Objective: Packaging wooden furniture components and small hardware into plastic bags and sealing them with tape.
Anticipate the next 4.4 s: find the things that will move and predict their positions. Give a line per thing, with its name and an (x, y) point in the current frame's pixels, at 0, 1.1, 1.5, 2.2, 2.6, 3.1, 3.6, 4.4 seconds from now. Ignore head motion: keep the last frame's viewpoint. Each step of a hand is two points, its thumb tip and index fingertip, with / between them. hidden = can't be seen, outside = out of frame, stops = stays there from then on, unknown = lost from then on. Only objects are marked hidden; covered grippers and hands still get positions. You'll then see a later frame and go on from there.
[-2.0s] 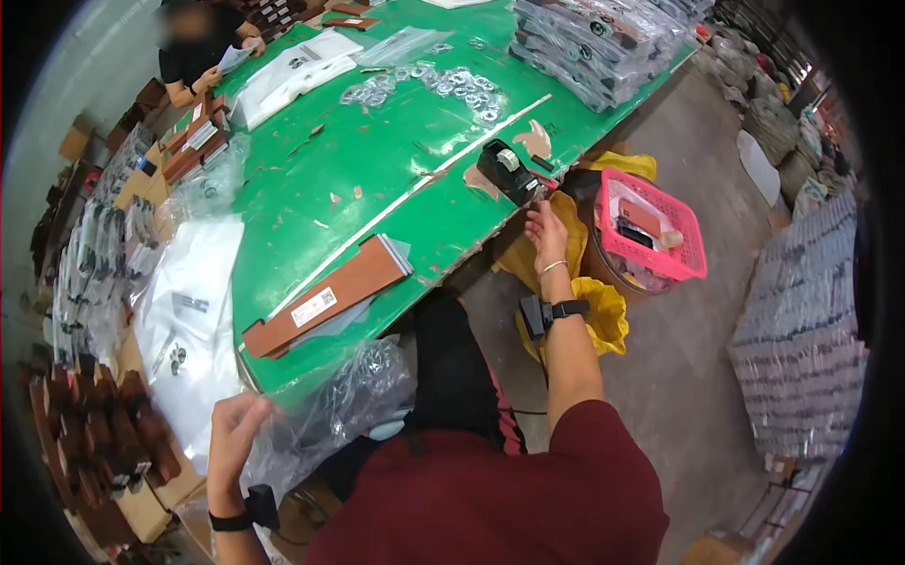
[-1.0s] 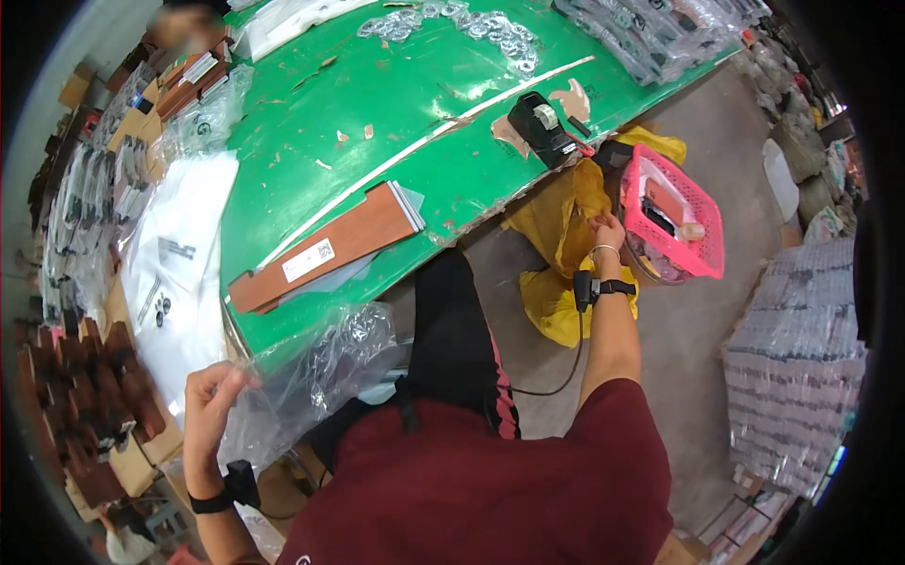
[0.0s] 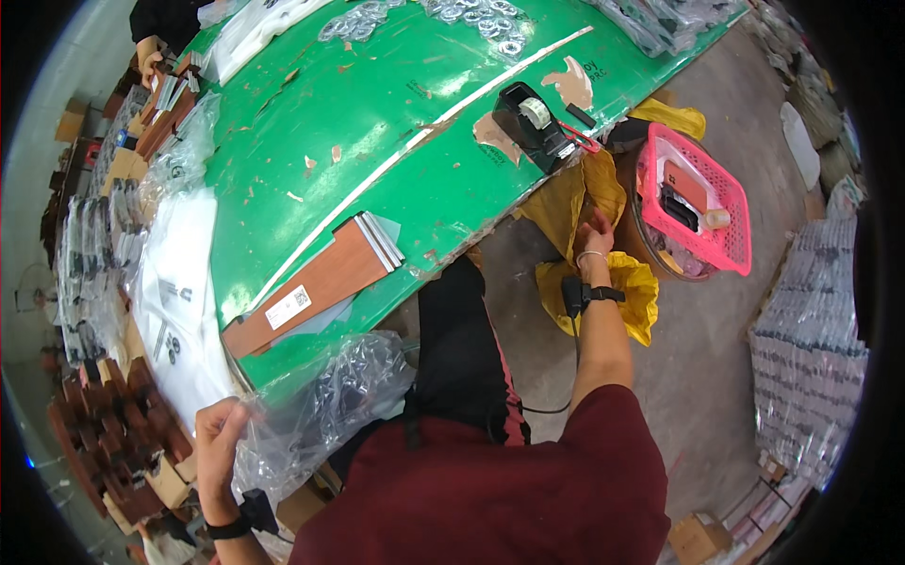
stack of brown wooden pieces: (312, 288) (312, 288) (312, 288) (312, 288) (312, 288) (323, 268) (353, 269) (323, 330)
clear plastic bag: hidden hidden hidden (297, 402) (254, 359) (256, 370) (261, 400) (247, 340)
crumpled clear plastic bag: (322, 403) (322, 400) (331, 397) (195, 416) (97, 352) stops
left hand: (244, 407)/(258, 424) (248, 405)/(261, 421) (245, 417)/(255, 425) (135, 386)/(115, 383) (312, 408)/(257, 379) (280, 400)/(250, 385) (255, 403)/(236, 396) (354, 386)/(330, 358)
right hand: (581, 226)/(596, 208) (585, 226)/(587, 212) (592, 220)/(590, 209) (316, 372)/(316, 373) (295, 345)/(297, 346) (354, 278)/(343, 236) (386, 313)/(371, 256) (353, 378)/(346, 355)

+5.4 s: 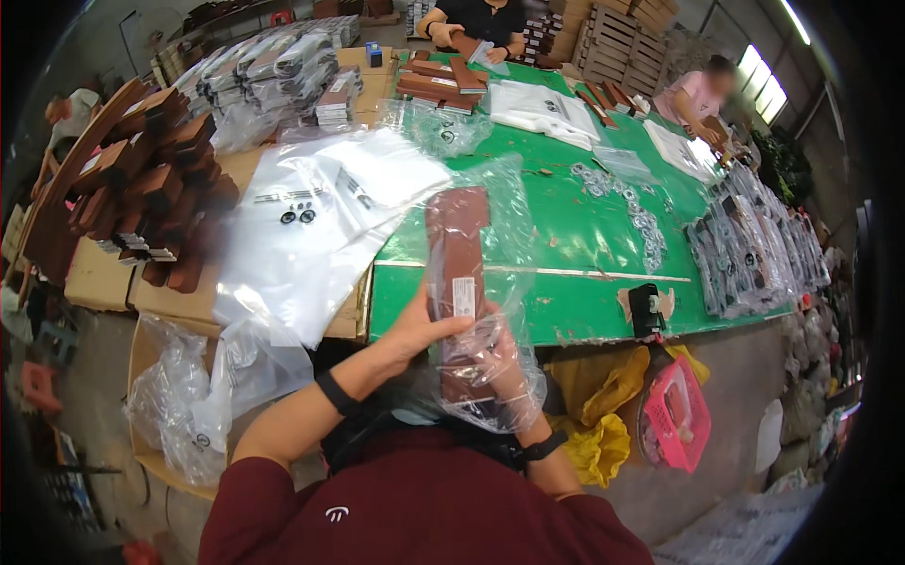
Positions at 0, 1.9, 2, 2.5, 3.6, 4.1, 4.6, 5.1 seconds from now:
stack of brown wooden pieces: (461, 290) (429, 286) (426, 287) (430, 299) (444, 303) (444, 304) (444, 306) (452, 302)
small packet of metal washers: hidden hidden hidden hidden hidden (648, 247) (603, 253) (554, 268)
left hand: (471, 318)/(445, 263) (395, 280)/(395, 270) (392, 283)/(395, 274) (526, 332)/(523, 321) (365, 331)/(400, 272) (482, 337)/(507, 286) (504, 311)/(514, 266) (514, 281)/(526, 247)
right hand: (463, 341)/(478, 303) (568, 306)/(568, 302) (568, 306)/(568, 301) (580, 300)/(576, 297) (576, 287)/(577, 290) (625, 263)/(640, 249) (603, 260)/(604, 256) (556, 266)/(544, 260)

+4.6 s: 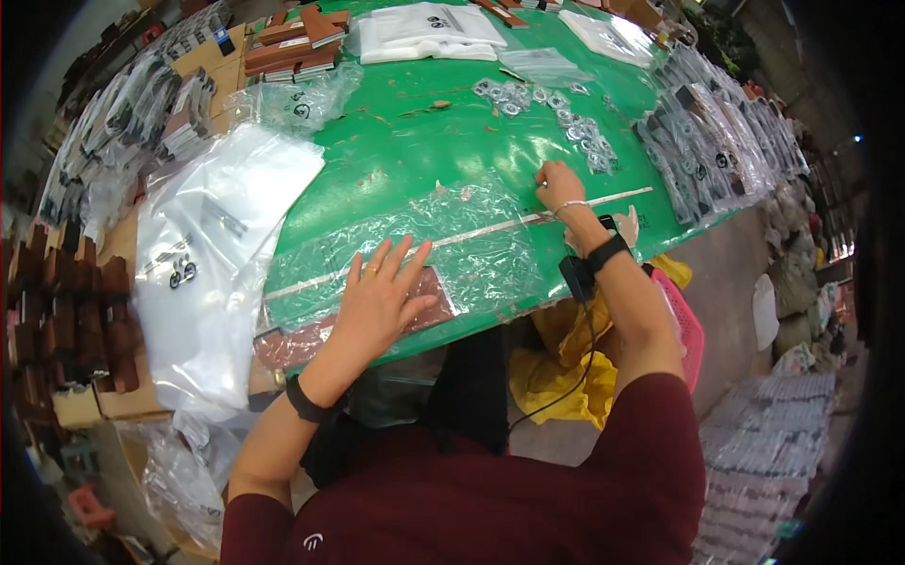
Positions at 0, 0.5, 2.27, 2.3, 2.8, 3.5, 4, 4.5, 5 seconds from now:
clear plastic bag: (403, 266) (394, 276) (398, 265) (396, 265) (376, 278) (354, 303) (353, 289) stops
small packet of metal washers: (543, 182) (479, 230) (350, 294) (350, 294) (350, 294) hidden hidden hidden hidden
left hand: (429, 302)/(426, 246) (430, 266)/(432, 221) (462, 278)/(468, 263) (460, 272)/(468, 258) (433, 231)/(444, 229) (410, 284)/(419, 264) (405, 314)/(402, 304) (405, 323)/(403, 314) (398, 317)/(398, 310)
right hand: (545, 187)/(547, 181) (484, 221)/(469, 215) (515, 249)/(527, 243) (517, 247)/(526, 243) (478, 266)/(478, 266) (389, 345)/(395, 316) (455, 266)/(440, 241) (410, 219)/(412, 201) (404, 227)/(439, 224)

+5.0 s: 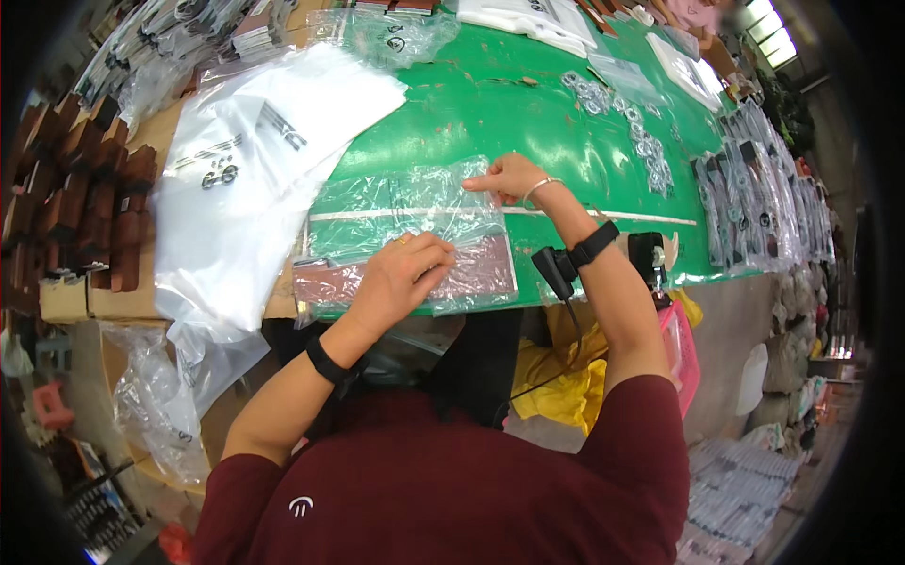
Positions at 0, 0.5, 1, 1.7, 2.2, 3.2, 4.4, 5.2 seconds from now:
stack of brown wooden pieces: (406, 277) (406, 274) (407, 272) (408, 272) (405, 275) (407, 262) (412, 265) (440, 257)
clear plastic bag: (406, 236) (407, 248) (408, 260) (407, 265) (405, 269) (407, 256) (412, 260) (441, 254)
left hand: (444, 271)/(446, 264) (433, 265)/(432, 260) (411, 267)/(422, 255) (447, 287)/(458, 266) (446, 311)/(458, 300) (465, 258)/(468, 231) (463, 254)/(470, 248) (468, 274)/(493, 244)
right hand: (464, 187)/(496, 193) (496, 212)/(502, 207) (491, 297)/(499, 286) (492, 296)/(495, 276) (494, 294)/(497, 291) (494, 243)/(506, 241) (488, 285)/(498, 257) (640, 272)/(662, 270)

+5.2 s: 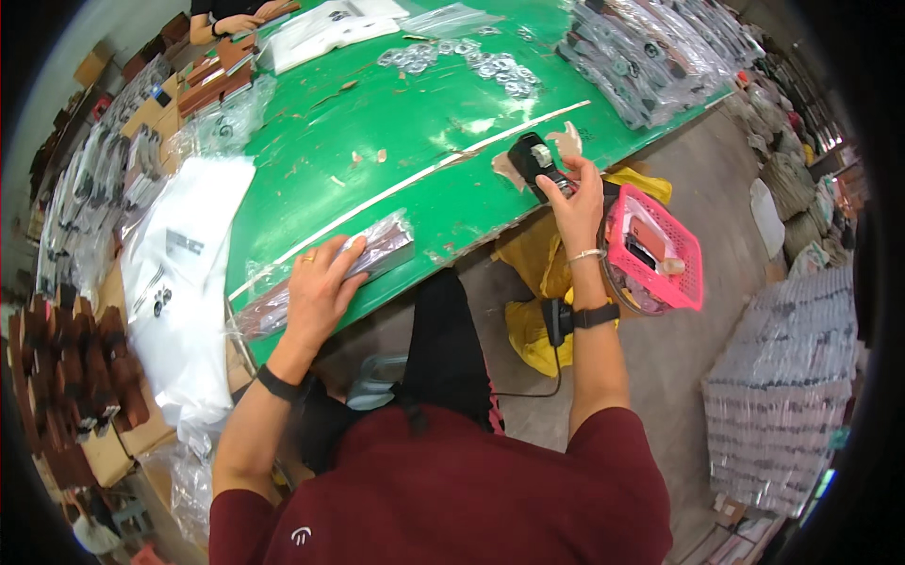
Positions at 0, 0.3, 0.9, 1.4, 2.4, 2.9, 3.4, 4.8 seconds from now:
stack of brown wooden pieces: (325, 277) (393, 239) (430, 219) (433, 232) (434, 241) (431, 229) (427, 212) (334, 208)
clear plastic bag: (325, 274) (393, 236) (427, 216) (431, 229) (431, 239) (429, 226) (425, 209) (331, 205)
strip of clear tape: hidden hidden (562, 196) (533, 201) (520, 203) (512, 195) (504, 181) hidden
left hand: (362, 277)/(362, 241) (435, 239)/(442, 203) (468, 219)/(476, 184) (474, 230)/(489, 198) (479, 233)/(496, 209) (476, 224)/(482, 189) (472, 212)/(469, 175) (378, 216)/(395, 191)
right hand: (537, 180)/(560, 164) (536, 171)/(556, 161) (563, 207)/(566, 198) (538, 205)/(539, 205) (514, 218)/(534, 188) (502, 209)/(525, 180) (495, 196)/(517, 178) (490, 403)/(481, 412)

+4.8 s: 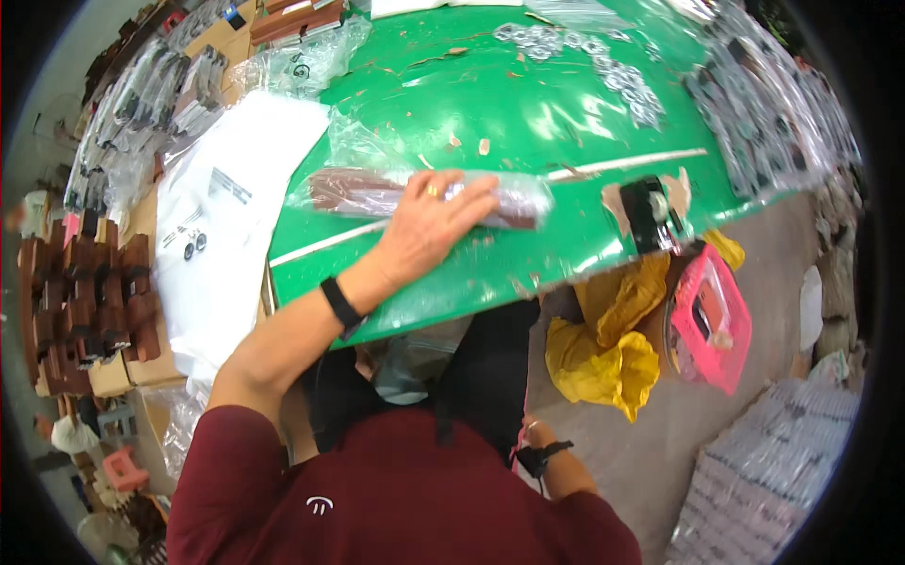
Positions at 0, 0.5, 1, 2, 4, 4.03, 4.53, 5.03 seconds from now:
stack of brown wooden pieces: (424, 198) (428, 253) (435, 234) (426, 236) (444, 220) (444, 220) (453, 234) (446, 242)
clear plastic bag: (421, 194) (427, 250) (434, 231) (425, 233) (444, 218) (444, 218) (453, 232) (446, 240)
left hand: (471, 220)/(499, 200) (461, 325)/(495, 298) (443, 254)/(399, 237) (442, 211)/(429, 201) (473, 230)/(460, 203) (476, 230)/(463, 206) (475, 220)/(464, 219) (481, 219)/(477, 212)
right hand: (505, 415)/(494, 419) (582, 413)/(579, 407) (547, 247)/(545, 214) (520, 177)/(517, 178) (532, 183)/(529, 182) (533, 186)/(529, 184) (541, 194)/(537, 194) (547, 189)/(541, 189)

